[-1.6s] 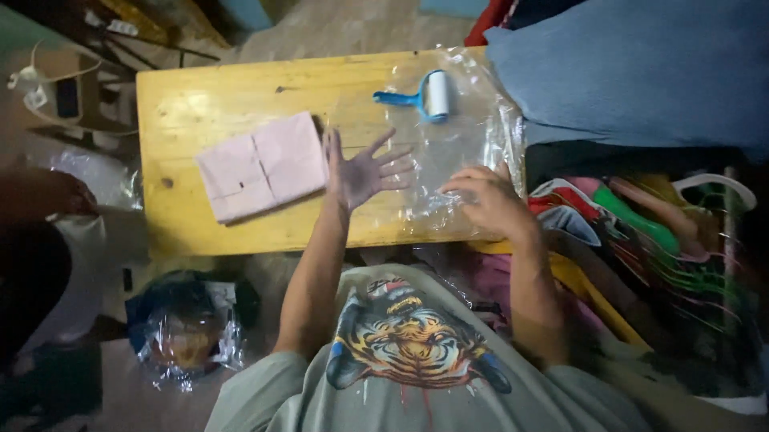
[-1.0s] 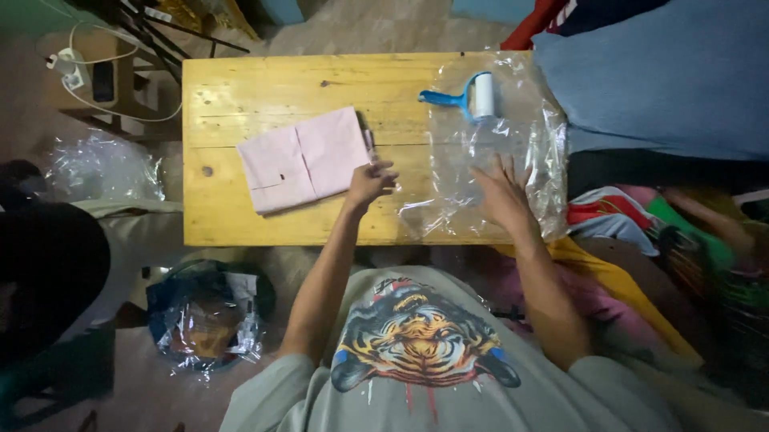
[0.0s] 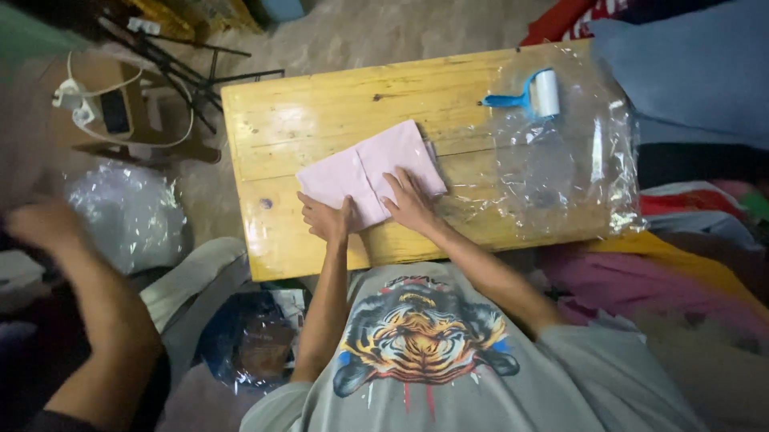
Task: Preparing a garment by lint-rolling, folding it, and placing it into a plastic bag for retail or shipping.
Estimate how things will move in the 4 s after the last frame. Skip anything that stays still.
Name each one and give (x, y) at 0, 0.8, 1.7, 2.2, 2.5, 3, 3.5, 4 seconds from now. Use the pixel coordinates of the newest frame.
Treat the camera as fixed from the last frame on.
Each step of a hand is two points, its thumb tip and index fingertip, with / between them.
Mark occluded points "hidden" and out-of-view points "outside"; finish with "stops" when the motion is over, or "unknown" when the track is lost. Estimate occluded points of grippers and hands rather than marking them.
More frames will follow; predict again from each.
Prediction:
folded pink garment: (370, 175) (371, 172) (381, 164) (384, 181) (373, 189) (371, 211) (390, 229) (376, 228)
clear plastic bag: (493, 186) (493, 186) (493, 186) (493, 186) (493, 186) (506, 180) (497, 176) (430, 150)
left hand: (351, 200)/(299, 195) (365, 183)/(326, 157) (394, 171)/(351, 156) (395, 169)/(377, 130) (396, 182)/(375, 142) (402, 202)/(382, 182) (400, 209)/(393, 198) (374, 200)/(366, 189)
right hand: (388, 198)/(387, 173) (378, 190)/(371, 171) (405, 183)/(411, 155) (403, 188)/(416, 172) (420, 174)/(422, 152) (481, 188)/(495, 165) (478, 195)/(480, 181) (410, 211)/(409, 198)

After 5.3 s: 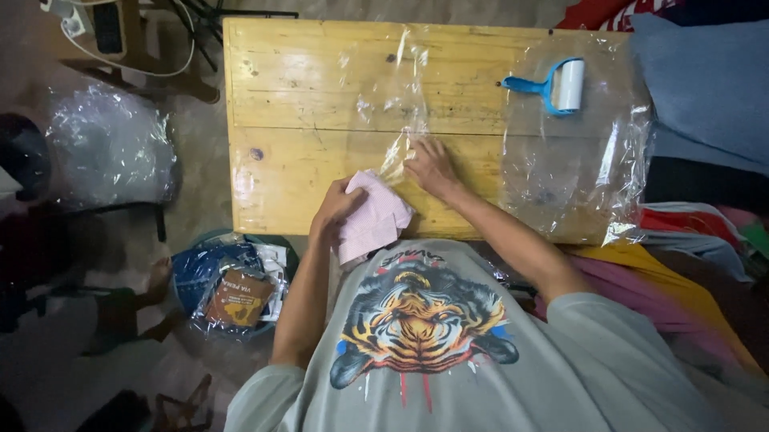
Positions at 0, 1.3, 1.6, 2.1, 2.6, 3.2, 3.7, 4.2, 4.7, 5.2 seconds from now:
folded pink garment: (371, 218) (383, 207) (384, 207) (384, 214) (376, 212) (377, 212) (384, 213) (395, 204) (386, 196) (387, 194)
clear plastic bag: (387, 102) (408, 101) (411, 98) (430, 75) (421, 93) (361, 72) (402, 87) (425, 99) stops
left hand: (366, 191)/(370, 184) (374, 162)/(362, 153) (367, 162)/(360, 155) (381, 184)/(383, 167) (366, 182)/(374, 175) (375, 164)/(364, 163) (389, 180)/(390, 177) (400, 168)/(397, 166) (380, 168)/(365, 159) (378, 168)/(368, 148)
right hand: (405, 170)/(408, 166) (419, 150)/(405, 141) (408, 166)/(405, 140) (452, 116)/(444, 119) (416, 144)/(409, 150) (413, 130)/(402, 110) (407, 153)/(411, 153) (416, 160)/(415, 155) (411, 174)/(401, 172) (417, 167)/(408, 163)

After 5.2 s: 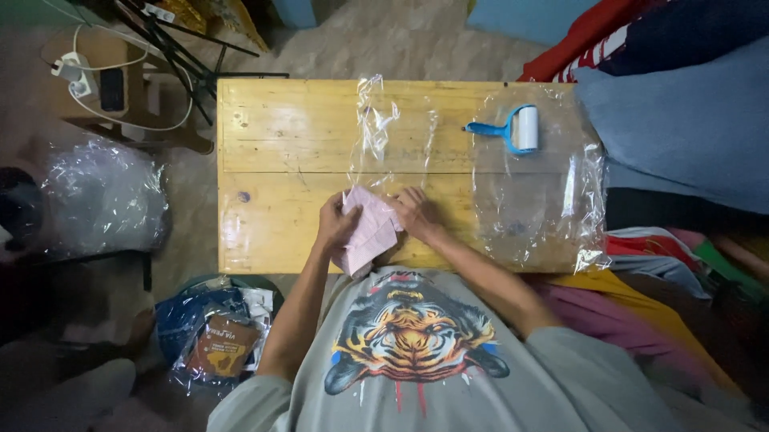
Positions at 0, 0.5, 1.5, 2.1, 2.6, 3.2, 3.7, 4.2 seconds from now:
folded pink garment: (368, 229) (384, 222) (383, 228) (384, 231) (388, 232) (384, 218) stops
clear plastic bag: (394, 142) (365, 137) (379, 172) (383, 199) (385, 208) (384, 201) stops
left hand: (358, 205)/(349, 188) (370, 203)/(360, 190) (358, 219)/(362, 210) (378, 262)/(378, 266) (377, 243)/(372, 248) (372, 228)/(364, 221) stops
right hand: (395, 204)/(387, 201) (416, 180)/(419, 173) (418, 219)/(418, 221) (417, 237)/(422, 239) (405, 239)/(413, 248) (424, 173)/(430, 181) (435, 133)/(434, 130) (442, 141)/(442, 149)

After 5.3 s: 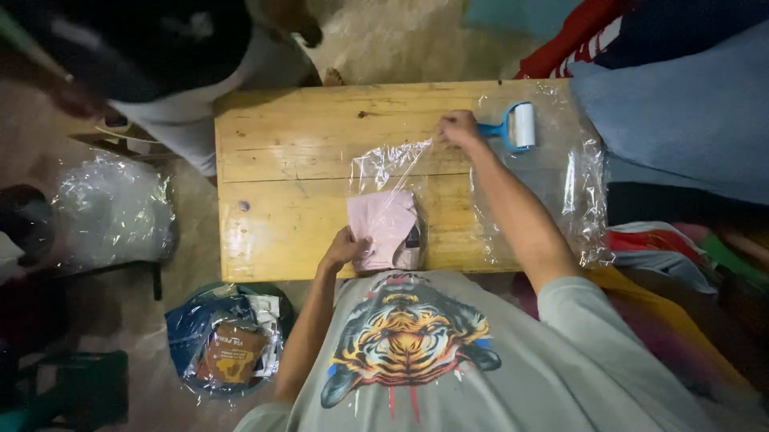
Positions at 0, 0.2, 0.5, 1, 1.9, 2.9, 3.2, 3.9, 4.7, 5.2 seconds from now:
folded pink garment: (384, 230) (386, 231) (386, 231) (381, 233) (371, 158) (377, 170) (373, 107) (382, 157) (385, 181) (385, 181)
clear plastic bag: (388, 206) (388, 209) (387, 208) (377, 209) (373, 154) (377, 179) (373, 115) (385, 177) (388, 198) (388, 198)
left hand: (370, 239)/(365, 229) (371, 238)/(365, 229) (370, 238)/(363, 229) (374, 246)/(361, 241) (371, 188)/(357, 189) (361, 205)/(361, 212) (341, 119)/(344, 128) (354, 173)/(334, 177) (388, 195)/(373, 169) (392, 172)/(378, 145)
right hand: (433, 129)/(433, 129) (422, 149)/(427, 147) (422, 143)/(422, 144) (404, 219)/(427, 226) (394, 193)/(414, 184) (414, 206)/(417, 211) (398, 104)/(402, 113) (417, 175)/(422, 182) (390, 192)/(397, 164) (395, 179)/(410, 148)

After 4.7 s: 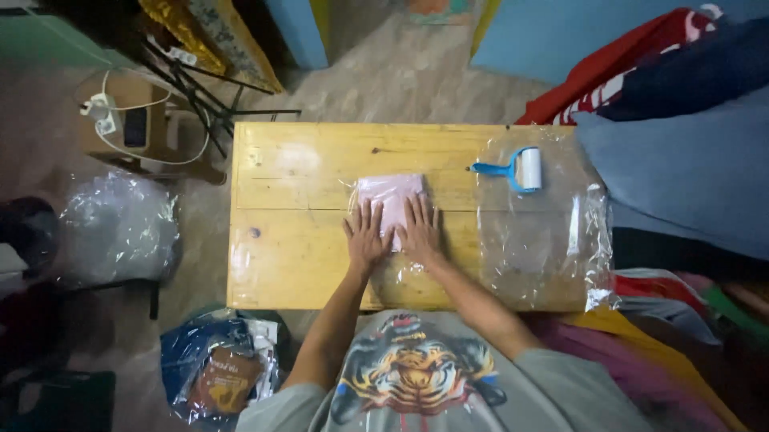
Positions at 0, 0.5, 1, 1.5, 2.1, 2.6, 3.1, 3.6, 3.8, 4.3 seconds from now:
left hand: (395, 224)/(382, 198) (399, 201)/(387, 174) (365, 208)/(337, 204) (366, 203)/(388, 203) (376, 208)/(363, 207) (372, 248)/(357, 238) (355, 287)/(352, 288) (383, 222)/(367, 196) (384, 224)/(360, 201) (388, 207)/(377, 182)
right hand: (397, 221)/(405, 194) (402, 208)/(419, 180) (423, 196)/(427, 197) (411, 189)/(406, 190) (426, 221)/(429, 227) (434, 256)/(440, 255) (434, 289)/(433, 292) (392, 228)/(404, 201) (390, 229)/(402, 204) (392, 208)/(405, 184)

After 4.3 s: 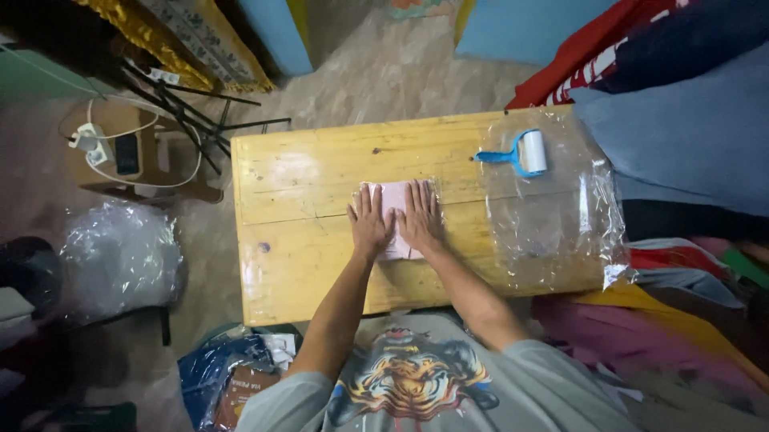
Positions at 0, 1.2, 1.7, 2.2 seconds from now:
folded pink garment: (398, 220) (406, 235) (304, 330) outside
clear plastic bag: (400, 238) (409, 247) (323, 339) outside
left hand: (393, 210)/(378, 185) (397, 266)/(384, 260) (320, 357)/(303, 356) outside
right hand: (397, 210)/(407, 184) (438, 266)/(440, 254) (345, 342)/(343, 331) (230, 414)/(233, 369)

